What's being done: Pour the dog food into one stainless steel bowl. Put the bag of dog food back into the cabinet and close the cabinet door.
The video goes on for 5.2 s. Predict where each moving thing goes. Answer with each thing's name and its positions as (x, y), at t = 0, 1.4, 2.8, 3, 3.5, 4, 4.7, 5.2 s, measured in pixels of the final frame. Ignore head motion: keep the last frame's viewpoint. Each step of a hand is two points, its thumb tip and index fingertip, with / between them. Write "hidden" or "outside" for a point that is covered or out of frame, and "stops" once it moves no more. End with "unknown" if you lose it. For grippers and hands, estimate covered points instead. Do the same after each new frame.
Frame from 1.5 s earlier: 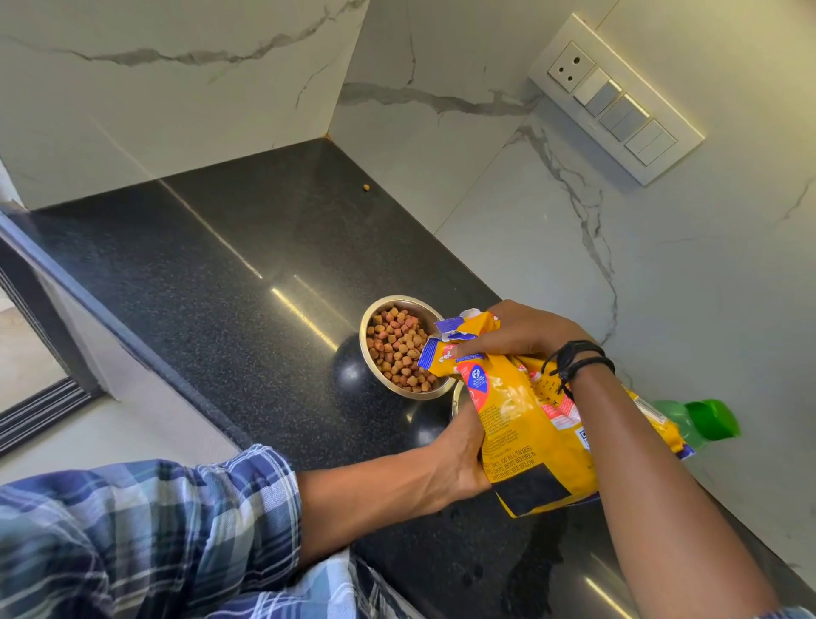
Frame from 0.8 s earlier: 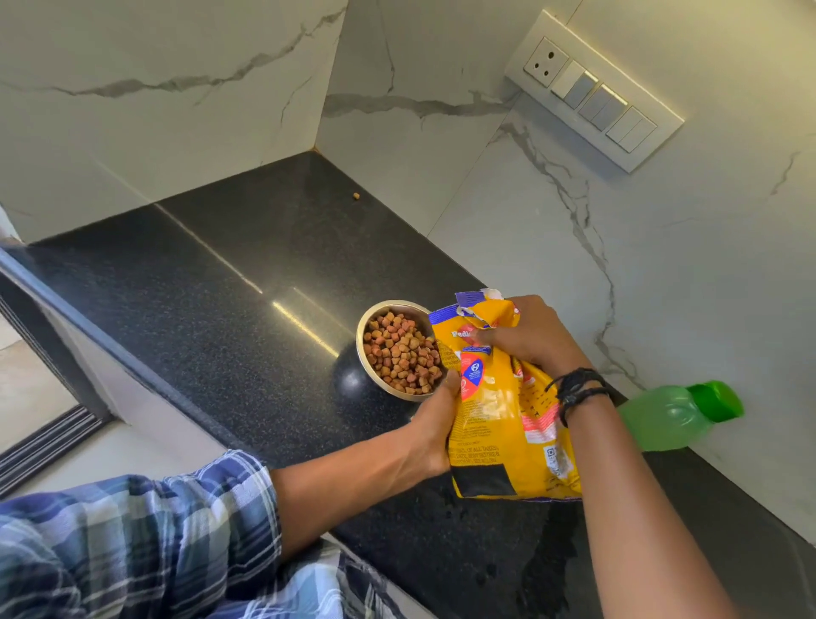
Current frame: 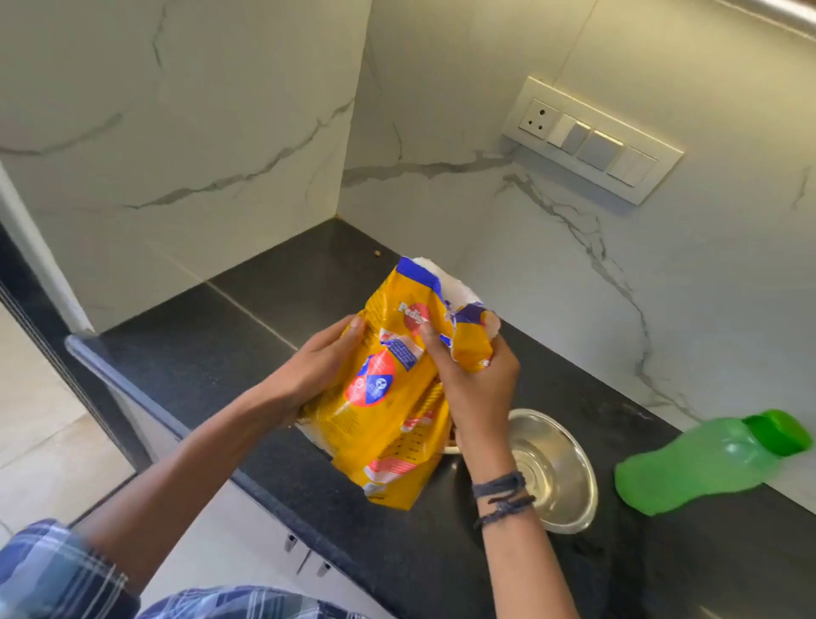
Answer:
yellow dog food bag: (393, 383) (289, 343) hidden hidden outside outside outside outside
left hand: (363, 322)/(384, 327) (276, 316)/(272, 332) unknown
right hand: (428, 327)/(452, 306) (263, 427)/(262, 368) unknown

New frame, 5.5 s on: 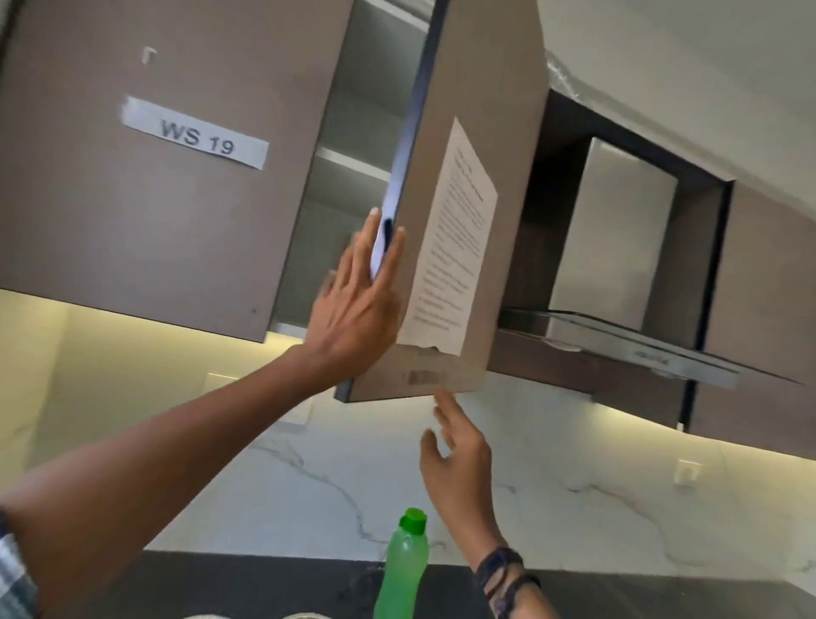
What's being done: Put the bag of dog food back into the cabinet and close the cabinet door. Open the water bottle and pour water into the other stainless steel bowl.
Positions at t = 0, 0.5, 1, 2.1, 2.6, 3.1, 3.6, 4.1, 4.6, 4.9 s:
brown cabinet door with instruction sheet: (453, 204) (429, 214) (419, 236) hidden hidden hidden hidden hidden hidden hidden
green plastic bottle: (402, 574) (402, 574) (402, 574) (402, 574) (402, 574) (402, 574) (403, 577) (397, 599) stops
green bottle cap: (413, 521) (413, 521) (413, 521) (413, 521) (413, 521) (413, 521) (413, 521) (410, 543) stops
left hand: (403, 300)/(397, 224) (299, 304)/(304, 269) (290, 320)/(293, 289) (80, 564)/(91, 558) outside (274, 590)/(274, 579) (404, 532)/(398, 502) (407, 549)/(419, 527) (419, 506)/(417, 532) (406, 503)/(413, 534)
right hand: (423, 431)/(436, 385) (337, 346)/(357, 317) (326, 355)/(351, 331) (162, 570)/(197, 526) (258, 583)/(286, 550) (367, 570)/(395, 557) (385, 560)/(420, 537) (385, 588)/(406, 552) stops

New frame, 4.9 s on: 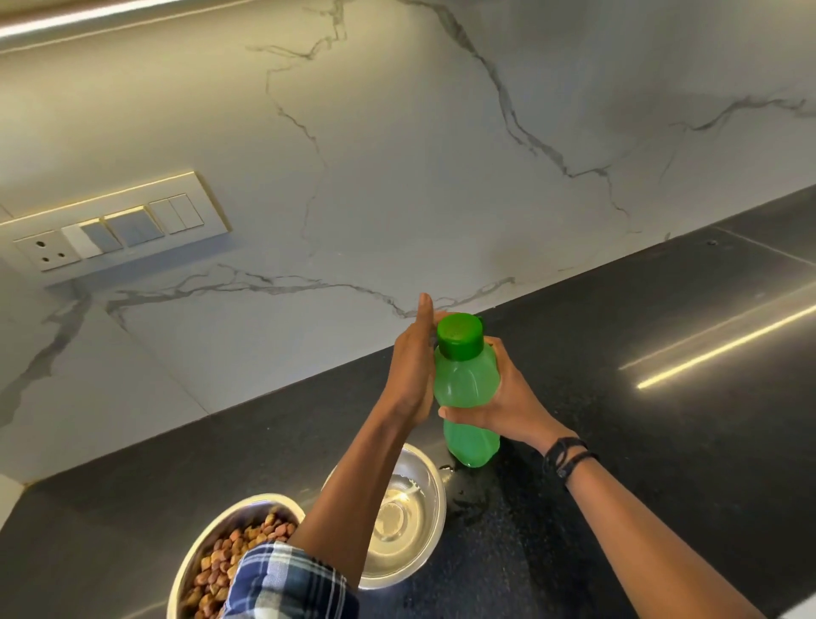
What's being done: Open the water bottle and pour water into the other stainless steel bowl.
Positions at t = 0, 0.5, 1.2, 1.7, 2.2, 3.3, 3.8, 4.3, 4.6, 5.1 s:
green plastic bottle: (468, 398) (467, 398) (469, 397) (469, 399) (472, 396) (480, 433) (477, 445) (493, 439) (498, 435) (499, 434)
green bottle cap: (460, 334) (460, 337) (461, 332) (463, 332) (443, 302) (291, 495) (283, 505) (282, 503) (284, 506) (277, 514)
left hand: (433, 297)/(465, 327) (429, 305)/(460, 331) (482, 345)/(456, 303) (485, 360)/(481, 306) (471, 309)/(443, 271) (258, 498)/(290, 489) (251, 505)/(273, 503) (248, 502)/(270, 499) (247, 503)/(266, 504) (242, 509)/(259, 514)
right hand: (440, 413)/(465, 345) (442, 416)/(466, 347) (443, 416)/(466, 348) (443, 414)/(467, 346) (441, 418)/(473, 349) (456, 492)/(455, 403) (460, 511)/(434, 423) (477, 502)/(438, 416) (482, 495)/(441, 412) (485, 491)/(443, 408)

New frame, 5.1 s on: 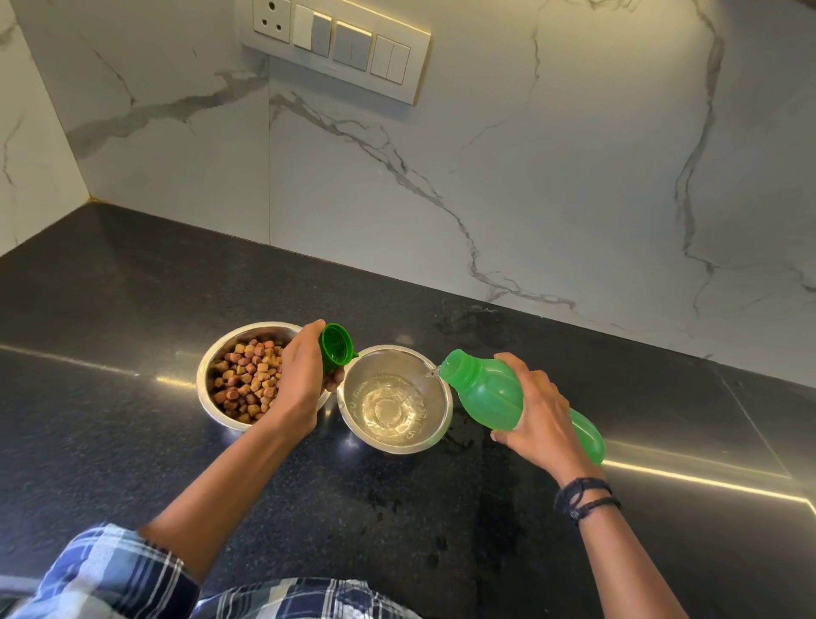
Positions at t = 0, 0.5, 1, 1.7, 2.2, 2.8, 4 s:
left hand: (323, 322)/(335, 334) (314, 325)/(325, 340) (314, 324)/(323, 339) (319, 331)/(328, 345) stops
right hand: (490, 433)/(501, 355) (489, 431)/(495, 354) (491, 429)/(493, 352) (491, 424)/(489, 348) (489, 420)/(481, 346) (490, 415)/(479, 343) (498, 410)/(485, 340)

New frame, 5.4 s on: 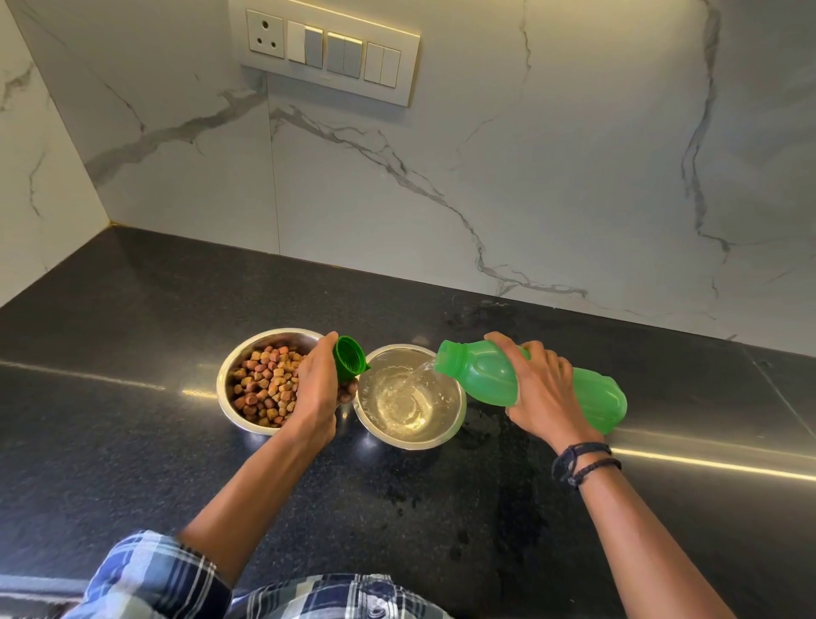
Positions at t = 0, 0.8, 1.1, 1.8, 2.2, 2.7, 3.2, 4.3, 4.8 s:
green bottle cap: (349, 356) (353, 358) (351, 358) (352, 356) (352, 356) (354, 358) (362, 353) (572, 318) (565, 323)
left hand: (334, 336)/(346, 350) (339, 337)/(351, 352) (337, 338)/(350, 352) (336, 336)/(347, 348) (337, 336)/(349, 349) (340, 336)/(350, 349) (351, 330)/(363, 345) (616, 333)/(589, 298) (616, 327)/(566, 291)
right hand: (517, 405)/(494, 336) (523, 402)/(497, 333) (525, 402)/(495, 334) (526, 401)/(498, 333) (527, 403)/(498, 334) (522, 408)/(494, 339) (506, 408)/(493, 336) (503, 375)/(566, 336) (499, 376)/(565, 335)

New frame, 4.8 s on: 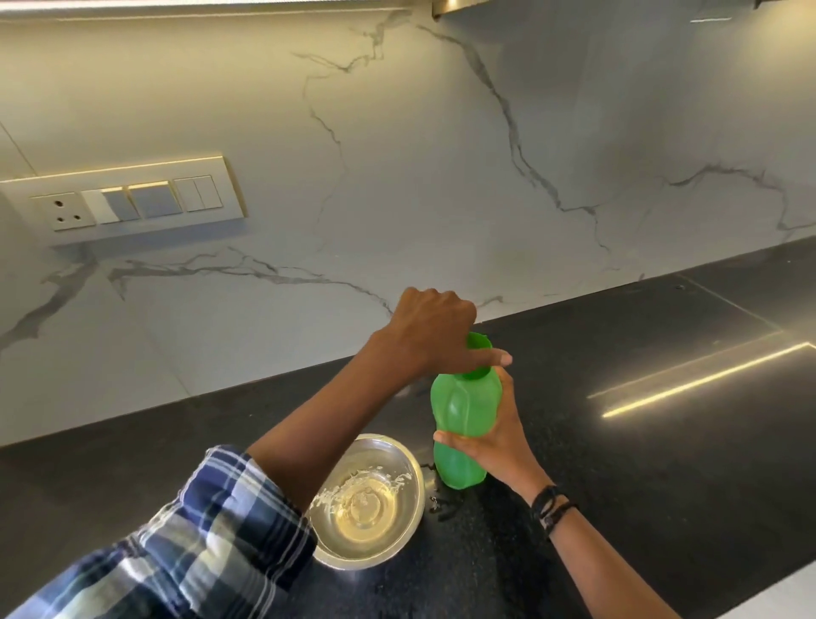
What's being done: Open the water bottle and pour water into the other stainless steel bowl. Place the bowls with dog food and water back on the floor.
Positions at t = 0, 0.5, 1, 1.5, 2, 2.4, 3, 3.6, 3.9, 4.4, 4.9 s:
steel bowl of kibble: (205, 556) (205, 556) (205, 556) (205, 556) (205, 556) (205, 556) (227, 552) outside outside hidden hidden
steel water bowl: (363, 503) (363, 503) (363, 503) (363, 503) (363, 503) (363, 503) (359, 500) (290, 560) outside outside hidden
green plastic bottle: (464, 419) (464, 419) (461, 417) (437, 379) (424, 314) (420, 316) (420, 316) (420, 316) (420, 316) hidden hidden
green bottle cap: (476, 354) (475, 353) (477, 350) (444, 330) (419, 263) (419, 263) (419, 263) (419, 263) (419, 263) hidden hidden
left hand: (505, 354)/(452, 335) (469, 380)/(512, 327) (495, 362)/(458, 338) (458, 314)/(448, 288) (377, 342)/(363, 317) (284, 461)/(261, 439) (172, 607)/(168, 609) outside outside unknown
right hand: (435, 439)/(480, 366) (438, 439)/(479, 367) (433, 440)/(483, 377) (413, 398)/(454, 342) (400, 334)/(440, 296) (401, 398)/(438, 365) (385, 531)/(405, 474) (313, 604)/(345, 524) outside/(240, 609) outside unknown

